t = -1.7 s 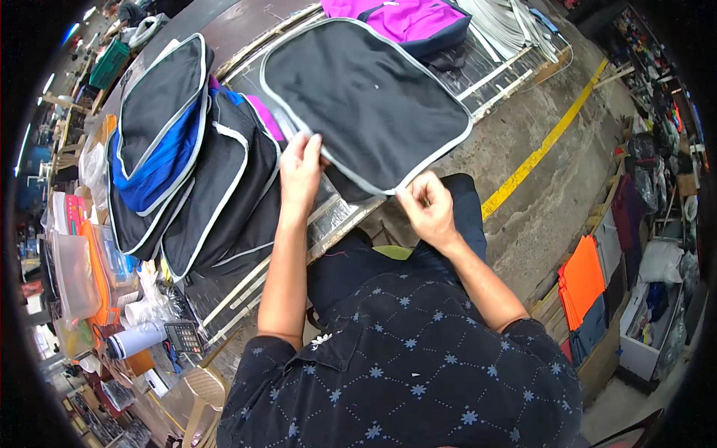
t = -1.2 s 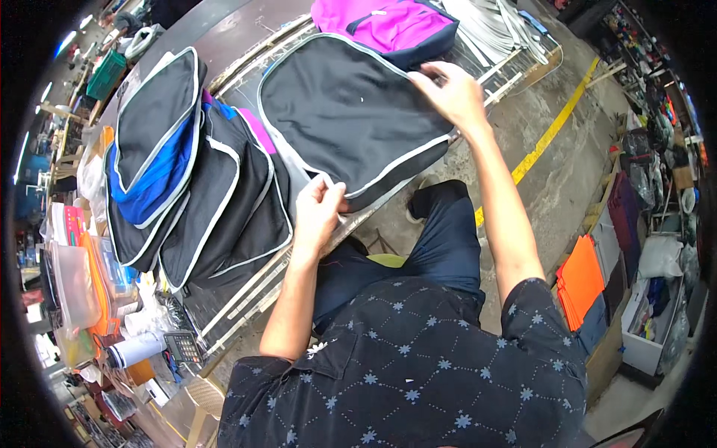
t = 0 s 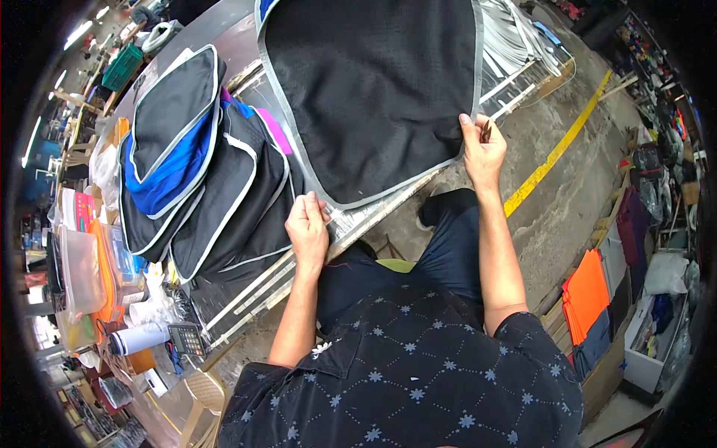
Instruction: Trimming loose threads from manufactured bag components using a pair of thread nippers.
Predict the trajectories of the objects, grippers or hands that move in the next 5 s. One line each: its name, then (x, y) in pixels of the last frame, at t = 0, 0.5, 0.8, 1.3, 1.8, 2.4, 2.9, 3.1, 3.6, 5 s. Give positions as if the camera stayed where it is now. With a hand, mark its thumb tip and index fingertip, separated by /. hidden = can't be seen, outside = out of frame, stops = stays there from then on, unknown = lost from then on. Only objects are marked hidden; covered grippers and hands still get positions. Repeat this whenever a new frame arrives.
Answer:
black and blue inside-out bag with grey trim: (373, 90) (379, 78) (393, 77) (385, 86) (363, 110) (365, 124) (372, 98) (364, 99) (351, 113) (391, 108)
metal thread nippers: (485, 131) (483, 139) (488, 138) (503, 137) (481, 60) (458, 151) (455, 161) (451, 159) (448, 158) (484, 163)
left hand: (310, 192)/(322, 205) (317, 173)/(299, 154) (379, 185)/(384, 164) (362, 153)/(354, 158) (296, 86)/(301, 103) (336, 87)/(325, 48) (366, 145)/(364, 144) (356, 151)/(355, 124) (372, 173)/(368, 176) (373, 162)/(319, 107)
right hand: (462, 116)/(462, 120) (465, 123)/(467, 125) (406, 171)/(444, 133) (465, 103)/(458, 117) (453, 50)/(433, 52) (418, 165)/(411, 144) (417, 166)/(410, 156) (412, 161)/(401, 161) (408, 156)/(397, 159) (455, 150)/(453, 148)

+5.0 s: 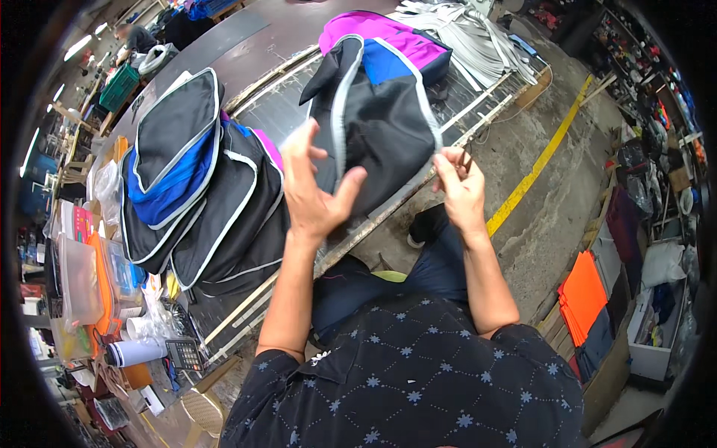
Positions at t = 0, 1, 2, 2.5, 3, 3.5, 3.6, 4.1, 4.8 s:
black and blue inside-out bag with grey trim: (375, 123) (372, 142) (351, 125) (353, 129) stops
metal thread nippers: (463, 166) (477, 147) (431, 176) (444, 180) (430, 192) (422, 193) (429, 188) (434, 185) (417, 193)
left hand: (361, 169)/(311, 121) (306, 187)/(301, 165) (353, 203)/(351, 196) (411, 172)/(407, 166) (397, 170)/(394, 171) (396, 170)/(394, 169) (392, 168)/(390, 168) (399, 180)/(397, 176) (393, 176)/(391, 178)
right hand: (435, 156)/(434, 155) (457, 134)/(452, 132) (408, 171)/(412, 182) (422, 172)/(422, 182) (422, 192)/(433, 178) (414, 190)/(420, 180) (417, 187)/(425, 180) (416, 178)/(416, 183) (408, 191)/(416, 181)

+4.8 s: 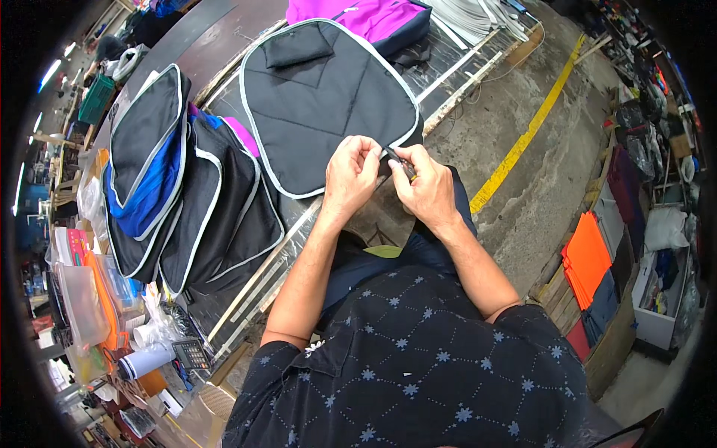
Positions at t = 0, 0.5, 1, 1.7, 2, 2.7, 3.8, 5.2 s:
black and blue inside-out bag with grey trim: (328, 106) (328, 107) (328, 107) (329, 106) (327, 106) (326, 107) (336, 123) (337, 125)
metal thread nippers: (403, 165) (396, 169) (394, 171) (413, 166) (407, 168) (420, 161) (424, 149) (426, 143)
left hand: (375, 148)/(374, 150) (367, 149)/(368, 152) (367, 154)/(368, 154) (375, 155)/(373, 147) (371, 151)/(369, 151) (337, 151)/(341, 163) (395, 139)/(394, 121) (394, 134)/(392, 136)
right hand: (393, 163)/(400, 151) (389, 169)/(397, 158) (387, 172)/(394, 162) (392, 163)/(403, 150) (396, 167)/(406, 153) (399, 150)/(417, 133) (408, 150)/(404, 146) (417, 145)/(424, 135)

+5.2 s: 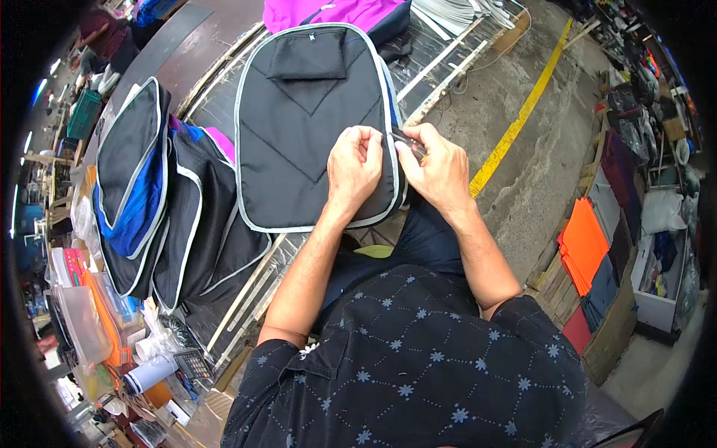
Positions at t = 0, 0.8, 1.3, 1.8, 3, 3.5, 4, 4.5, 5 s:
metal thread nippers: (409, 142) (402, 135) (411, 139) (414, 141) (410, 121) (415, 126) (404, 142) (400, 139) (428, 146)
left hand: (376, 134)/(374, 136) (373, 132)/(372, 132) (377, 145)/(375, 132) (380, 131)/(377, 132) (385, 127)/(380, 109) (385, 125)/(383, 124) (377, 124)/(377, 125) (379, 126)/(378, 126) (388, 151)/(385, 123)
right hand: (399, 145)/(407, 133) (394, 138)/(400, 129) (394, 142)/(391, 140) (401, 141)/(406, 132) (393, 121)/(389, 121) (396, 125)/(392, 126) (399, 145)/(406, 129) (396, 141)/(400, 134) (417, 144)/(412, 140)

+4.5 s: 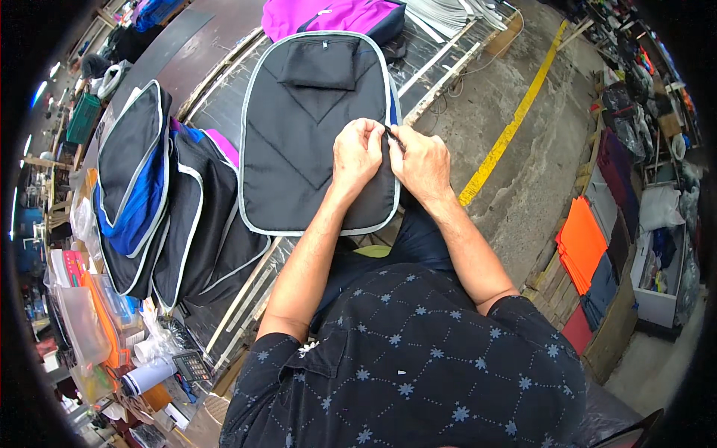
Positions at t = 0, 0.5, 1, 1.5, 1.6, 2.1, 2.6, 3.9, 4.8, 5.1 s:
black and blue inside-out bag with grey trim: (318, 134) (319, 136) (320, 134) (319, 135) (320, 135) (320, 135) (320, 135) (322, 138) (332, 116) (316, 118)
metal thread nippers: (395, 139) (423, 146) (416, 163) (419, 166) (421, 166) (427, 181) (425, 167) (418, 90) (453, 79) (424, 133)
left hand: (376, 127)/(375, 127) (384, 150)/(381, 123) (386, 173)/(383, 145) (402, 210)/(385, 208) (400, 200)/(387, 194) (370, 166)/(368, 172) (399, 184)/(390, 178) (388, 237)/(380, 242) (246, 152)/(256, 140) (330, 140)/(341, 128)
right hand: (392, 140)/(396, 134) (413, 143)/(408, 140) (404, 161)/(397, 163) (403, 169)/(398, 167) (404, 169)/(397, 167) (419, 164)/(411, 162) (413, 161)/(409, 154) (401, 83)/(403, 81) (440, 80)/(439, 83) (407, 133)/(404, 134)

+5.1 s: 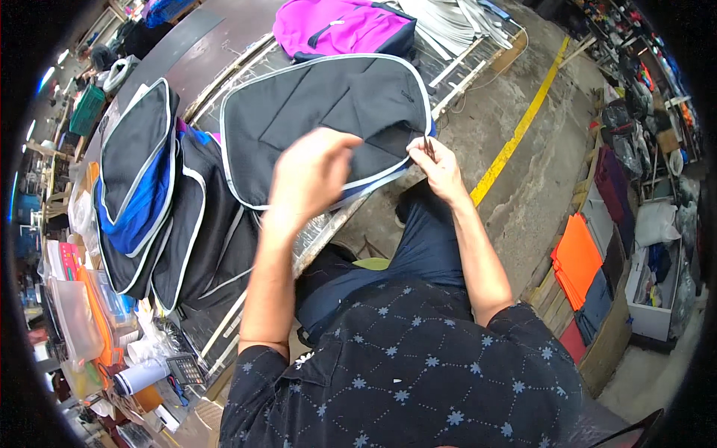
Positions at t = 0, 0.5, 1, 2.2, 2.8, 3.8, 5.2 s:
black and blue inside-out bag with grey trim: (325, 129) (330, 135) (333, 136) (336, 140) (343, 144) (316, 141) (316, 144)
metal thread nippers: (429, 149) (412, 123) (450, 171) (427, 177) (455, 127) (395, 204) (400, 215)
left hand: (339, 152)/(350, 140) (391, 158)/(388, 130) (415, 155)/(406, 145) (411, 146)/(413, 152) (404, 194)/(400, 180) (359, 210)/(357, 197) (359, 210)/(356, 203)
right hand: (412, 149)/(410, 149) (410, 129)/(410, 105) (462, 143)/(458, 155) (424, 180)/(433, 173) (437, 126)/(451, 129) (379, 207)/(381, 213) (384, 216)/(393, 210)

